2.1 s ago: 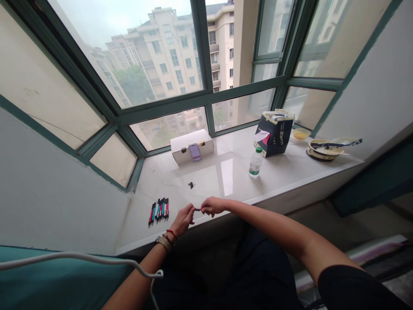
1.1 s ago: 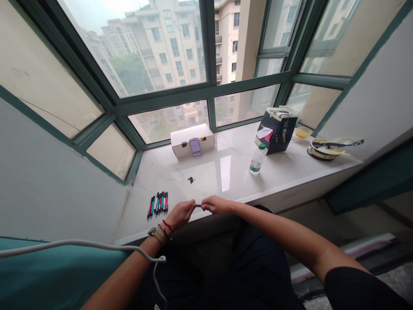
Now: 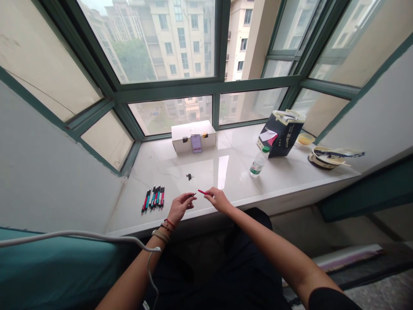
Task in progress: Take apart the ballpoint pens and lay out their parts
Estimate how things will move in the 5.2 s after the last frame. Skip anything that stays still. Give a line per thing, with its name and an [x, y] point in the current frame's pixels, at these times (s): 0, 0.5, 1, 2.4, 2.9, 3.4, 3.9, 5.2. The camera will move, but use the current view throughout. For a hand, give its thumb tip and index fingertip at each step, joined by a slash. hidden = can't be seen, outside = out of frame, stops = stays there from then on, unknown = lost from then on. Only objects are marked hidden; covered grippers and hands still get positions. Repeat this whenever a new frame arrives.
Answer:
red pen barrel: [203, 192] [204, 185] [196, 174] [193, 176] stops
black pen grip section: [192, 195] [180, 200] [180, 198] [183, 195] [183, 197] [200, 174] [196, 175] [196, 174]
left hand: [194, 198]/[194, 194] [182, 200]/[183, 198] [180, 199]/[181, 197] [180, 199]/[182, 197] [180, 200]/[182, 196] [178, 200]/[180, 200] [178, 200]/[180, 200] [176, 199]/[178, 197]
right hand: [205, 195]/[205, 195] [206, 185]/[207, 186] [197, 174]/[199, 174] [185, 198]/[184, 195] [185, 197]/[185, 197] [202, 174]/[202, 175] [198, 174]/[199, 176] [213, 191]/[213, 195]

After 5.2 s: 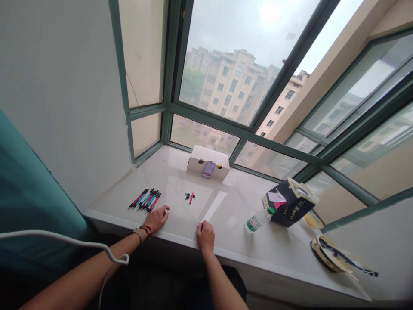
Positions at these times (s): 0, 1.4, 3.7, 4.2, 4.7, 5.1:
red ballpoint pen with black clip: [154, 202] [169, 216] [166, 272] [163, 277] [184, 211] [195, 201]
black pen grip section: hidden [176, 210] hidden [183, 270] [194, 213] [203, 199]
left hand: [166, 213]/[168, 211] [166, 222]/[164, 223] unknown
right hand: [202, 224]/[200, 229] [201, 223]/[201, 228] [196, 280]/[182, 296] [195, 261]/[187, 277] [201, 209]/[196, 219] [207, 194]/[204, 202]

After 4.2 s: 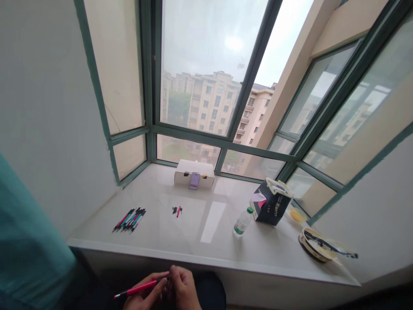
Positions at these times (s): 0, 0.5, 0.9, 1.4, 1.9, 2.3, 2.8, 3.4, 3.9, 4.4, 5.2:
red ballpoint pen with black clip: [142, 288] [167, 223] [180, 212] [183, 211] [181, 206] [181, 205] [180, 203] stops
black pen grip section: [163, 278] [178, 223] [188, 209] [190, 206] [189, 205] stops
right hand: [173, 266]/[168, 285] [184, 218]/[181, 229] [192, 204]/[190, 212] [194, 201]/[193, 208] [194, 202]/[193, 212] [193, 202]/[191, 211] [192, 203]/[191, 208] [193, 203]/[191, 210] [192, 203]/[191, 210] [191, 203]/[190, 209] [193, 207]/[191, 207]

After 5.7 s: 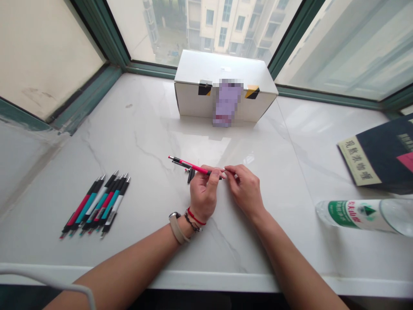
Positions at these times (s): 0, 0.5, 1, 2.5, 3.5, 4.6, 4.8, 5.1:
red ballpoint pen with black clip: [196, 168] [196, 168] [196, 169] [220, 180] [218, 189] [205, 175] [204, 172] [203, 172]
black pen grip section: [216, 177] [217, 176] [217, 175] [239, 173] [234, 177] [225, 177] stops
left hand: [217, 170]/[222, 175] [219, 171]/[225, 174] [220, 172]/[222, 176] [229, 177]/[227, 184] [229, 182]/[221, 200] [216, 170]/[218, 186] [215, 169]/[217, 184] [217, 169]/[218, 182]
right hand: [229, 173]/[223, 171] [231, 171]/[225, 169] [224, 174]/[219, 172] [249, 163]/[247, 183] [241, 166]/[243, 186] [233, 174]/[229, 183] [231, 176]/[228, 176] [232, 173]/[228, 178]

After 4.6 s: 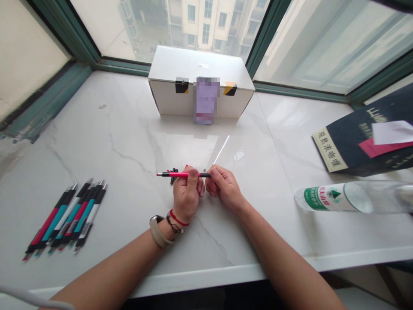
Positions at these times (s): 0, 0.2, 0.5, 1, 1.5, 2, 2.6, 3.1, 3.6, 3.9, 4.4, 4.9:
red ballpoint pen with black clip: [184, 175] [183, 172] [183, 171] [182, 171] [181, 171] [182, 170] [183, 170] [180, 170] [177, 172] [185, 168] [191, 163] [203, 174]
black pen grip section: [205, 175] [205, 172] [205, 172] [203, 171] [204, 170] [205, 170] [204, 172] [216, 165] [226, 161] [219, 164] [222, 165] [216, 167]
thin white ink refill: hidden hidden hidden hidden hidden hidden hidden [206, 168] [214, 160] [205, 164] [209, 173] [210, 168]
left hand: [195, 169]/[198, 184] [193, 168]/[198, 182] [195, 167]/[199, 181] [194, 167]/[198, 179] [194, 167]/[198, 179] [193, 166]/[198, 178] [194, 165]/[202, 181] [192, 164]/[200, 176] [192, 165]/[201, 171] [201, 172]/[203, 170] [200, 167]/[206, 172] [214, 175]/[216, 181]
right hand: [212, 171]/[211, 180] [210, 174]/[209, 173] [212, 170]/[209, 175] [212, 171]/[209, 168] [210, 172]/[210, 166] [210, 172]/[211, 167] [210, 173]/[208, 171] [223, 163]/[223, 162] [232, 157]/[231, 161] [226, 160]/[226, 163] [232, 155]/[223, 162] [223, 161]/[217, 160]

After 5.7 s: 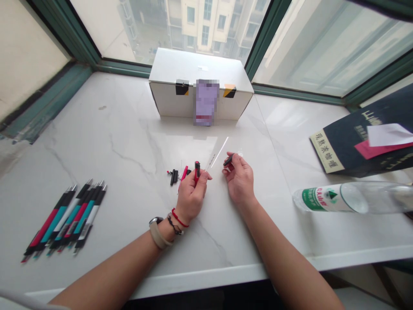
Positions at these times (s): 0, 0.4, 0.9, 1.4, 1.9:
red ballpoint pen with black clip: [197, 171] [187, 169] [184, 168] [187, 168] [183, 169]
black pen grip section: [228, 161] [214, 172] [207, 177] stops
thin white ink refill: [212, 161] [200, 159] [197, 158] [200, 159] [196, 159]
left hand: [207, 175]/[209, 179] [198, 170]/[202, 176] stops
right hand: [235, 156]/[228, 154] [210, 170]/[209, 170] [216, 177]/[210, 171] [220, 170]/[215, 169] [210, 182]/[207, 169]

